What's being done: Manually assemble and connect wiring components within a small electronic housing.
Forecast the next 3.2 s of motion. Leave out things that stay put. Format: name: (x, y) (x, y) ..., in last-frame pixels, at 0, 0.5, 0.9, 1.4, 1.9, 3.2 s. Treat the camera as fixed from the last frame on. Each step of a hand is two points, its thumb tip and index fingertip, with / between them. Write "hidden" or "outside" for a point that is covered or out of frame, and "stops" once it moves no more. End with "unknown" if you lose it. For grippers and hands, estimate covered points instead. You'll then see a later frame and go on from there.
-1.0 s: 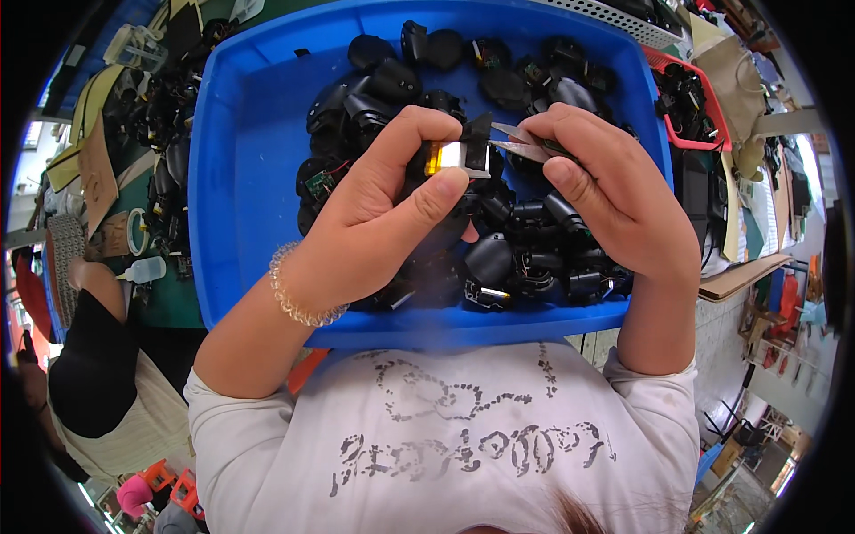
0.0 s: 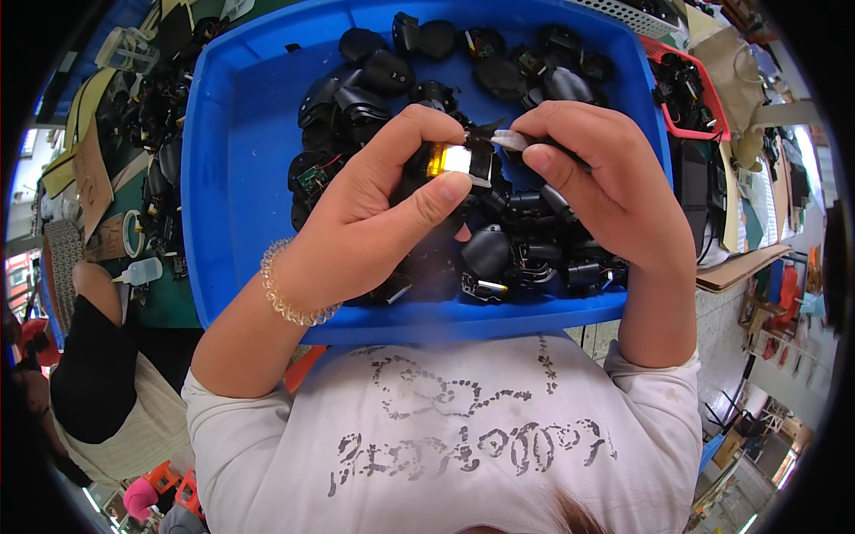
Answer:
black plastic housing with silver and yellow battery: (460, 162) (470, 187) (466, 182) (468, 182) (472, 187) (495, 137)
small metal snips with dark handles: (532, 143) (703, 105) (672, 100) (675, 94) hidden hidden
left hand: (466, 181)/(472, 142) (468, 199)/(476, 177) (463, 194)/(467, 170) (465, 192)/(470, 175) (470, 199)/(477, 180) (495, 157)/(490, 146)
right hand: (532, 152)/(532, 132) (703, 115)/(704, 102) (675, 118)/(672, 87) (675, 124)/(666, 91) (674, 124)/(658, 85) (501, 144)/(496, 133)

